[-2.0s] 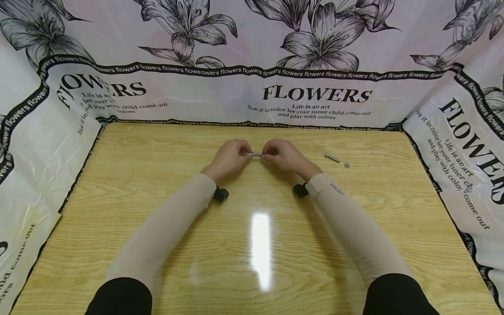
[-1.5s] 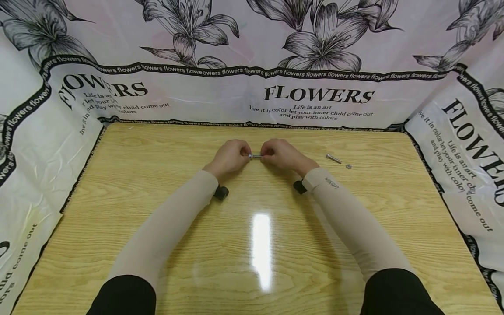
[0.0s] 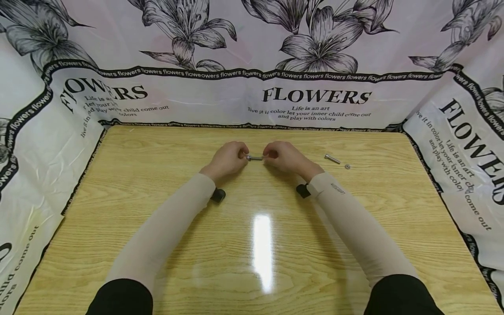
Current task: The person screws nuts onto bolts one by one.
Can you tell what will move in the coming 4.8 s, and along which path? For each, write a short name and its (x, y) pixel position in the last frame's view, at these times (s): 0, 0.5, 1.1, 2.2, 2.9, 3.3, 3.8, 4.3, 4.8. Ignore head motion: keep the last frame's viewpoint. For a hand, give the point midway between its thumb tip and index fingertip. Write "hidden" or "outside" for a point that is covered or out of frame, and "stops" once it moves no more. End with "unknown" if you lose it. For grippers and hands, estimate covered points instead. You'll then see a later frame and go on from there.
left hand: (252, 157) (258, 160) (279, 166) (310, 173) (316, 167) (322, 166) (330, 163) (331, 158) (331, 158)
right hand: (268, 159) (277, 162) (296, 169) (334, 179) (348, 172) (350, 169) stops

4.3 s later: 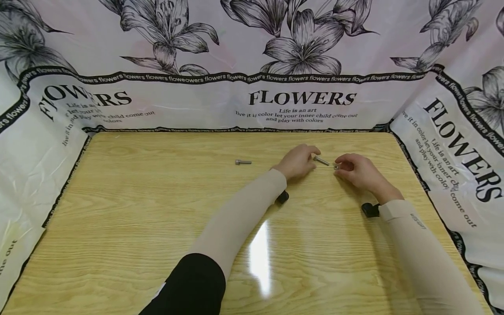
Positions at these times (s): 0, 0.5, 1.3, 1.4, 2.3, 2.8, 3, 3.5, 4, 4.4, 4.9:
silver bolt: (321, 161) (321, 161) (321, 163) (321, 164) (318, 163) (310, 168) (306, 169) (295, 173) (283, 179) (272, 181) (261, 179)
small silver nut: (336, 167) (336, 168) (337, 171) (337, 171) (339, 168) (333, 169) (329, 170) (321, 174) (307, 178) (294, 178) (283, 177)
left hand: (320, 159) (320, 159) (319, 162) (318, 163) (316, 162) (308, 166) (303, 168) (294, 173) (282, 178) (271, 180) (261, 179)
right hand: (338, 166) (337, 167) (339, 169) (338, 169) (340, 168) (335, 169) (332, 171) (325, 174) (310, 177) (297, 179) (287, 178)

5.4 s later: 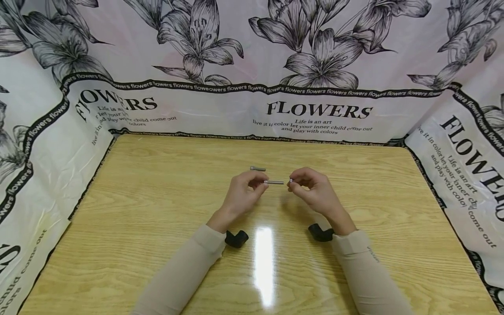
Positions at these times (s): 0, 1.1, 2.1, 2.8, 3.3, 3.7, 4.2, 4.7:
small silver nut: (291, 180) (279, 182) stops
right hand: (294, 182) (283, 183) stops

